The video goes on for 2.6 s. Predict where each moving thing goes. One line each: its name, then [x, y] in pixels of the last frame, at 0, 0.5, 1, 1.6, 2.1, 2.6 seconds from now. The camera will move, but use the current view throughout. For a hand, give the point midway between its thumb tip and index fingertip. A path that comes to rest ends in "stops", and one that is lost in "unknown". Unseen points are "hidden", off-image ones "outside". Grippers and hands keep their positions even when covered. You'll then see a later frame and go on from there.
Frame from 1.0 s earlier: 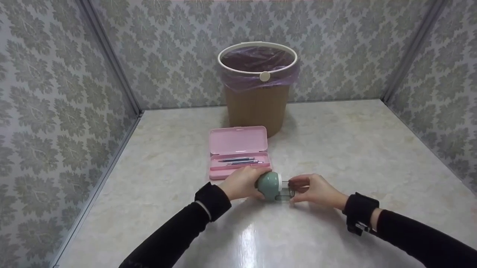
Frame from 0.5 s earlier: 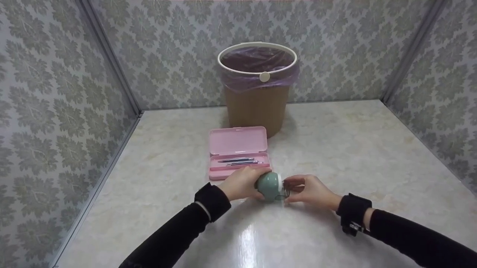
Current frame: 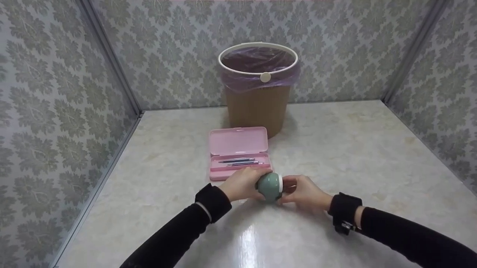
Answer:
green pencil sharpener: [270, 187] [270, 187] [269, 186] [269, 186] [281, 179] [313, 155]
left hand: [265, 184] [265, 184] [265, 185] [264, 182] [258, 176] [236, 160]
right hand: [271, 192] [270, 193] [270, 193] [270, 192] [282, 185] [312, 161]

